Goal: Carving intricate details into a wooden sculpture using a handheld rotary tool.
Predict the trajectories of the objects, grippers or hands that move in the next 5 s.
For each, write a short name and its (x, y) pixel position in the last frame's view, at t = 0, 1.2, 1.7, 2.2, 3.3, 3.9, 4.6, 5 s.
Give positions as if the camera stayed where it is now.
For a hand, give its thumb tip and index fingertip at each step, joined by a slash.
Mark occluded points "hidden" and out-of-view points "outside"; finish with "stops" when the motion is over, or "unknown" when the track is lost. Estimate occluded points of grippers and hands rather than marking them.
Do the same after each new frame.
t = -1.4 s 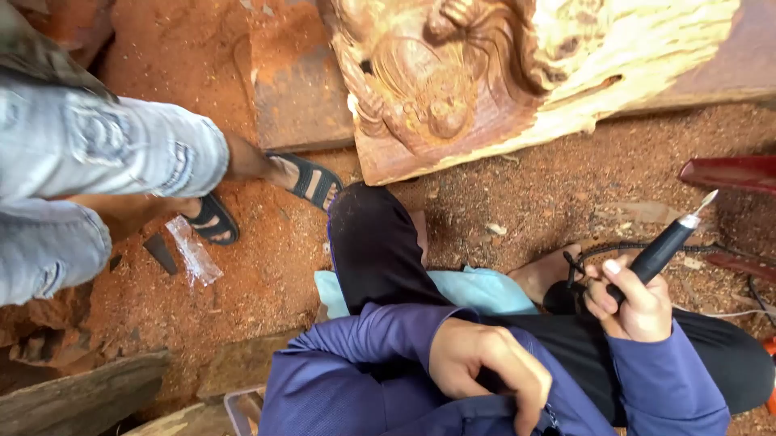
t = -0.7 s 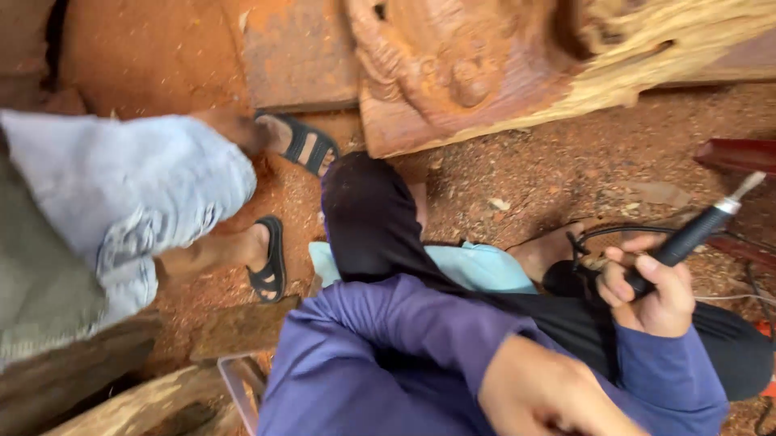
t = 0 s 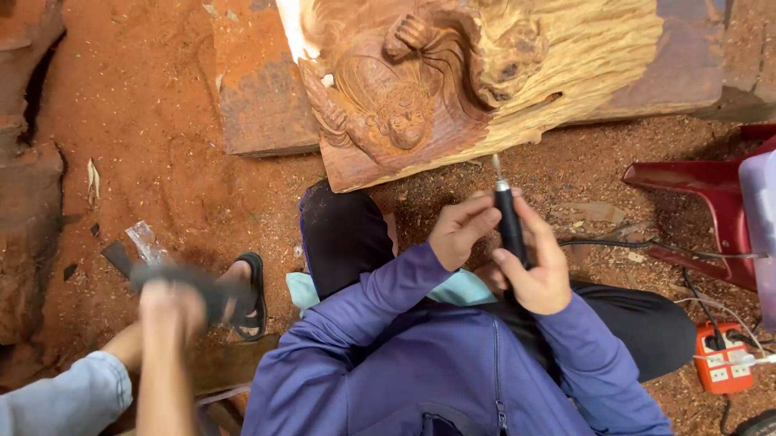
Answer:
black handheld rotary carving tool: (510, 225) (466, 182) (461, 174) (450, 174) (447, 173) (449, 177) (448, 183) (460, 187)
left hand: (498, 213)/(512, 202) (458, 160)/(467, 168) (453, 154)/(463, 162) (443, 146)/(451, 161) (443, 156)/(449, 176) (443, 154)/(452, 174) (441, 160)/(464, 158) (445, 164)/(470, 159)
right hand: (496, 252)/(519, 196) (462, 215)/(476, 161) (457, 205)/(472, 151) (447, 204)/(462, 149) (437, 204)/(458, 149) (441, 206)/(460, 152) (433, 206)/(451, 155) (450, 211)/(472, 154)

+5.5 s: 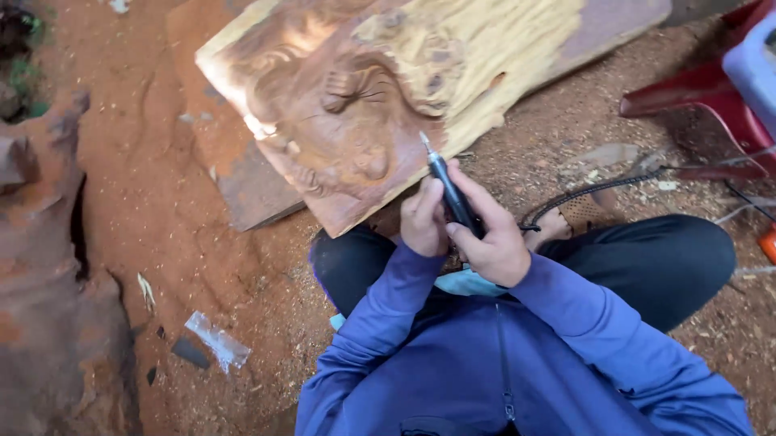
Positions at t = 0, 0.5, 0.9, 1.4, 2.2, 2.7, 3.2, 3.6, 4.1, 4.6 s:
black handheld rotary carving tool: (453, 197) (452, 197) (452, 196) (463, 200) (440, 203) (408, 176) (406, 172) (409, 175) (414, 178) (419, 182)
left hand: (437, 175)/(456, 185) (441, 181)/(456, 184) (441, 183)/(457, 185) (447, 188)/(463, 181) (428, 187)/(448, 195) (390, 164)/(417, 172) (390, 156)/(416, 174) (391, 157)/(415, 177) (397, 160)/(419, 180) (402, 167)/(421, 181)
right hand: (450, 224)/(447, 167) (446, 225)/(443, 166) (452, 224)/(449, 170) (459, 225)/(457, 172) (439, 238)/(444, 173) (411, 211)/(417, 150) (410, 205)/(416, 144) (413, 209)/(419, 148) (418, 215)/(425, 154) (421, 218)/(428, 157)

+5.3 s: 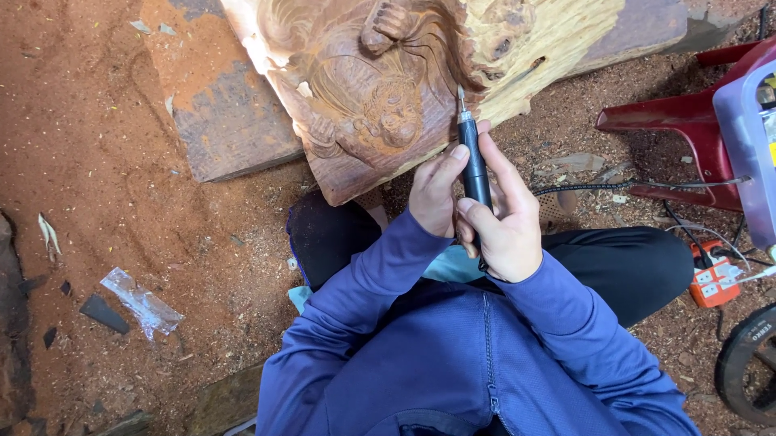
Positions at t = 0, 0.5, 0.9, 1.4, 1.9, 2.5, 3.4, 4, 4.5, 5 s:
black handheld rotary carving tool: (474, 168) (481, 174) (487, 175) (481, 171) (491, 171) (516, 185) (508, 172) (516, 172) (491, 177) (467, 149)
left hand: (471, 135)/(485, 147) (478, 142)/(492, 148) (475, 144)/(498, 131) (470, 131)/(493, 125) (479, 134)/(494, 115) (502, 149)/(522, 136) (491, 132)/(511, 122) (497, 134)/(513, 120) (477, 141)/(494, 132) (456, 125)/(475, 138)
right hand: (462, 203)/(484, 141) (469, 209)/(489, 147) (478, 215)/(492, 145) (473, 204)/(486, 134) (488, 211)/(499, 144) (508, 222)/(518, 153) (505, 209)/(508, 136) (514, 206)/(517, 135) (492, 205)/(504, 143) (455, 190)/(466, 133)

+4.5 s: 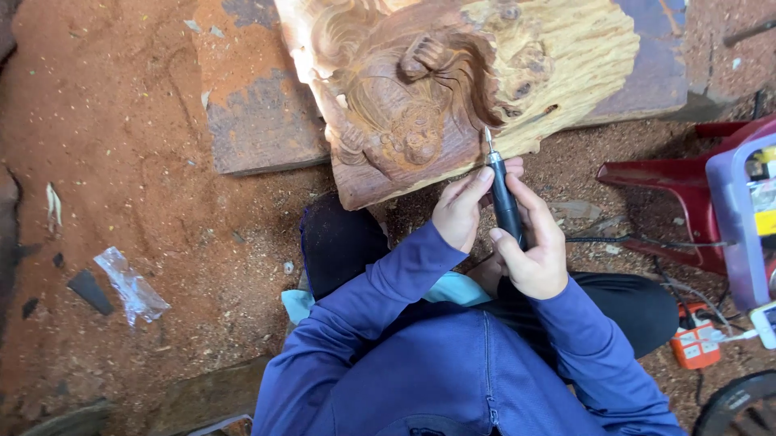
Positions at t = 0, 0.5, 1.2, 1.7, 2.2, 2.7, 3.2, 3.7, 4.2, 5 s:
black handheld rotary carving tool: (504, 201) (485, 173) (481, 167) (484, 168) (485, 173) (489, 178) (485, 179) (490, 183) (497, 187) (496, 184)
left hand: (496, 167)/(512, 162) (479, 150)/(493, 165) (479, 146)/(494, 150) (483, 152)/(497, 153) (485, 155)/(499, 154) (490, 158)/(502, 157) (489, 156)/(500, 154) (494, 158)/(504, 157) (499, 164)/(510, 162) (496, 162)/(511, 163)
right hand: (502, 228)/(520, 172) (469, 210)/(486, 159) (466, 207)/(482, 160) (471, 206)/(489, 159) (474, 206)/(493, 159) (483, 205)/(504, 160) (479, 205)/(501, 163) (480, 206)/(505, 166) (484, 208)/(513, 169) (488, 205)/(512, 168)

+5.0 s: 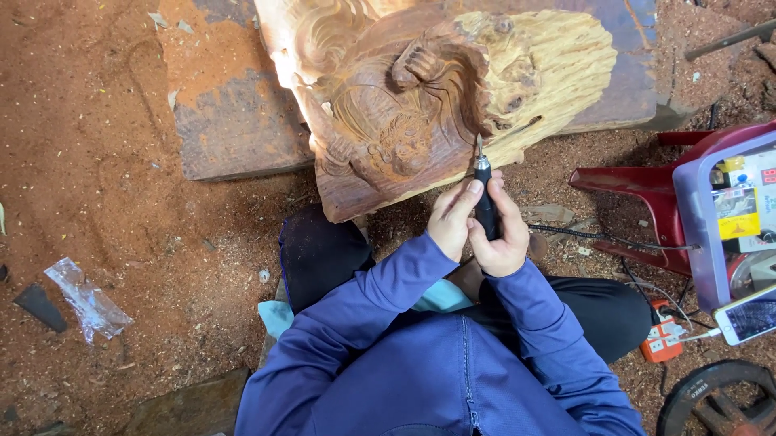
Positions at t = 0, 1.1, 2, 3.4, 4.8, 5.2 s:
black handheld rotary carving tool: (484, 199) (497, 200) (463, 199) (481, 214) (469, 209) (487, 210)
left hand: (485, 177)/(499, 178) (500, 179)/(513, 185) (462, 186)/(468, 200) (481, 205)/(488, 202) (467, 200)/(479, 200) (486, 199)/(493, 195)
right hand: (475, 218)/(498, 182) (485, 216)/(509, 183) (456, 231)/(477, 182) (469, 240)/(502, 200) (465, 230)/(489, 192) (480, 228)/(507, 192)

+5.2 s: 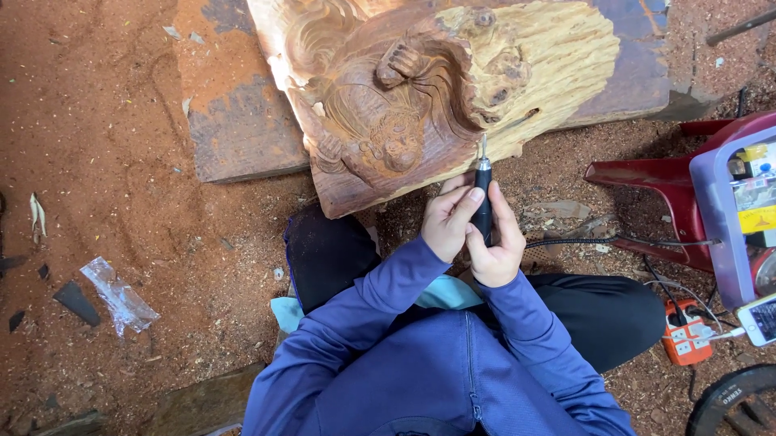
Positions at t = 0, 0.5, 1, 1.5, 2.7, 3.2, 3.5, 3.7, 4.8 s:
black handheld rotary carving tool: (481, 202) (471, 200) (473, 201) (483, 201) (458, 209) (464, 210) (463, 211) (469, 212) (480, 216)
left hand: (479, 191)/(487, 187) (463, 190)/(475, 188) (468, 189)/(483, 188) (475, 190)/(488, 189) (453, 192)/(464, 198) (461, 196)/(470, 202) (459, 195)/(471, 202) (463, 198)/(474, 204) (473, 204)/(481, 206)
right hand: (476, 221)/(502, 184) (462, 217)/(478, 183) (467, 219)/(481, 184) (475, 218)/(493, 185) (457, 237)/(464, 184) (461, 238)/(474, 187) (460, 235)/(473, 187) (467, 235)/(482, 192) (473, 238)/(489, 197)

